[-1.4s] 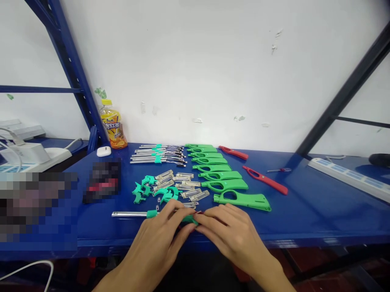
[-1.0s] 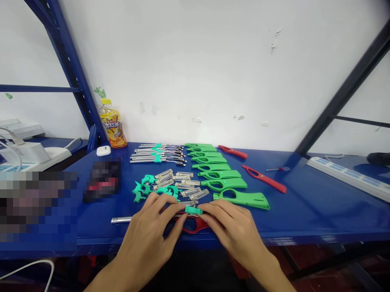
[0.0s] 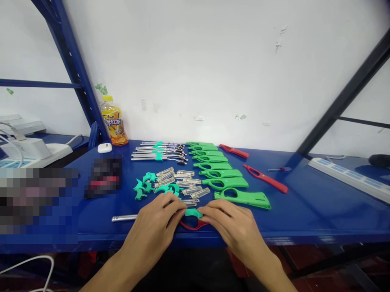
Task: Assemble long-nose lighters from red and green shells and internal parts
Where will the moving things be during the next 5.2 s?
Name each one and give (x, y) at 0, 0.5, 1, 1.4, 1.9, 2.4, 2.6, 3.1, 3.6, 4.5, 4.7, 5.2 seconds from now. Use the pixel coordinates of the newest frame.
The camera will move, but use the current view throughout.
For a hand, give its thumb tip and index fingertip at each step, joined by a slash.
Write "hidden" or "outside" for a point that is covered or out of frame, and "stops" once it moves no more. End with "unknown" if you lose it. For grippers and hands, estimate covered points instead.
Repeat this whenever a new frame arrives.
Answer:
left hand: (181, 207)/(187, 213) (180, 208)/(187, 214) (180, 206)/(186, 212) (180, 205)/(184, 213) (178, 208)/(193, 209) (178, 210)/(194, 211) (177, 210)/(193, 210) (193, 222)/(197, 213) (193, 219)/(198, 215) (194, 217)/(201, 215) stops
right hand: (205, 217)/(199, 211) (204, 216)/(197, 211) (208, 213)/(197, 209) (209, 214)/(198, 211) (207, 218)/(195, 215) (208, 217)/(201, 215) (208, 219)/(205, 220) (208, 219)/(205, 219) (209, 218)/(204, 221) stops

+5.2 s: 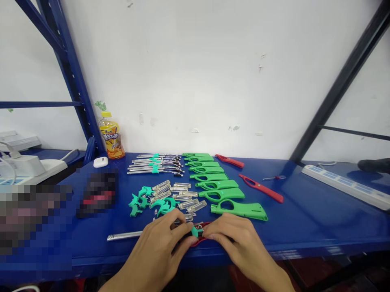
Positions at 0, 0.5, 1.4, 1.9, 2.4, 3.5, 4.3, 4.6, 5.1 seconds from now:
left hand: (192, 231)/(196, 232) (194, 230)/(196, 231) (190, 234)/(195, 234) (190, 231)/(195, 230) (189, 231)/(194, 227) (191, 230)/(196, 225) (190, 232)/(191, 227) (188, 235)/(190, 232) (187, 242)/(191, 237)
right hand: (208, 232)/(201, 239) (207, 232)/(202, 239) (204, 232)/(208, 237) (205, 229)/(208, 235) (204, 231)/(208, 236) (208, 227)/(207, 232) (209, 227)/(208, 232) (209, 225)/(210, 231) (210, 223)/(209, 229)

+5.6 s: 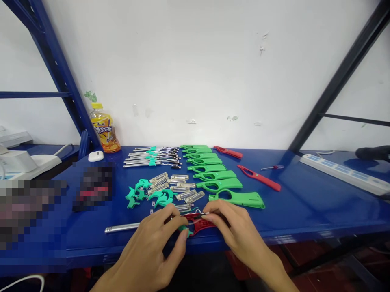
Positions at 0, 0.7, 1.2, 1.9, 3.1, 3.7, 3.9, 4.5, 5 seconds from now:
teal plastic trigger: (185, 230) (187, 234) (182, 230) (185, 224) (189, 219) stops
left hand: (182, 230)/(191, 231) (183, 227)/(197, 220) (182, 228)/(195, 216) (177, 220)/(192, 212) (180, 216)/(195, 218) (177, 217)/(191, 217) (177, 216)/(191, 215) (182, 218)/(194, 217) (181, 217)/(193, 214)

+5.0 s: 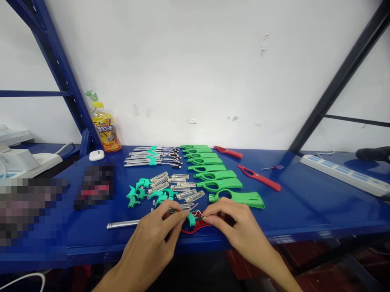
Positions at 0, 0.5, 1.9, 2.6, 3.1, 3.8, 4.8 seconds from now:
left hand: (181, 216)/(193, 213) (178, 214)/(193, 214) (186, 221)/(190, 216) (191, 224)/(189, 216) (189, 220)/(189, 216) stops

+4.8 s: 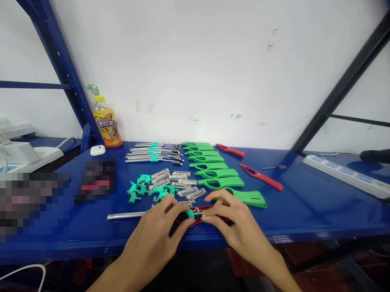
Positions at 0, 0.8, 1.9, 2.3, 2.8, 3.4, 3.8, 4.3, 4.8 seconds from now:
silver nozzle tube with teal collar and wires: (129, 215) (128, 215) (127, 217) (121, 231) (125, 230) (124, 231) (123, 233) (132, 211) (138, 209)
teal plastic trigger: (190, 213) (191, 214) (191, 216) (193, 221) (196, 224) (196, 224) (195, 223) (195, 214) (195, 215)
left hand: (188, 215)/(190, 214) (185, 215)/(192, 211) (181, 219)/(198, 213) (180, 225)/(198, 218) (183, 229)/(202, 221) (181, 231)/(200, 226) (178, 235)/(198, 226) (175, 215)/(191, 211) (176, 216)/(193, 207)
right hand: (205, 215)/(200, 221) (203, 214)/(201, 220) (203, 206)/(194, 206) (201, 207)/(193, 207) (207, 207)/(191, 204) (205, 215)/(190, 213) (204, 215)/(194, 219) (202, 213)/(194, 210) (201, 209)/(195, 216)

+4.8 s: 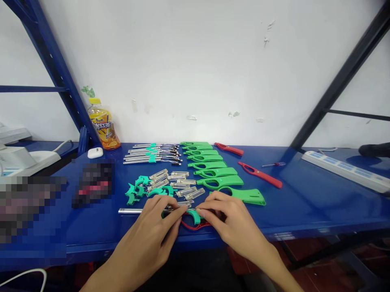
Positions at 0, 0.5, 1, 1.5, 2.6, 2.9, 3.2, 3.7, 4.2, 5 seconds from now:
silver nozzle tube with teal collar and wires: (136, 211) (134, 217) (135, 216) (134, 216) (132, 219) (132, 219) (132, 218) (143, 219) stops
clear plastic gas tank: hidden hidden hidden (184, 204) (184, 204) (184, 204) (184, 204) (184, 204) (180, 207) (172, 195)
small metal clip: hidden hidden hidden hidden hidden hidden hidden hidden (150, 208) (153, 195)
left hand: (175, 217)/(192, 207) (184, 226)/(193, 212) (185, 227)/(192, 216) (186, 227)/(192, 212) (182, 229)/(189, 214) (182, 228)/(188, 214) (183, 229)/(190, 213) (171, 188)/(177, 186) (142, 201)/(150, 208) (151, 194)/(150, 202)
right hand: (200, 209)/(194, 216) (203, 208)/(195, 211) (202, 208)/(197, 212) (204, 207)/(197, 209) (211, 212)/(194, 214) (214, 213)/(196, 218) (214, 208)/(196, 212) (200, 185)/(190, 185) (180, 207)/(178, 203) (173, 197)/(175, 196)

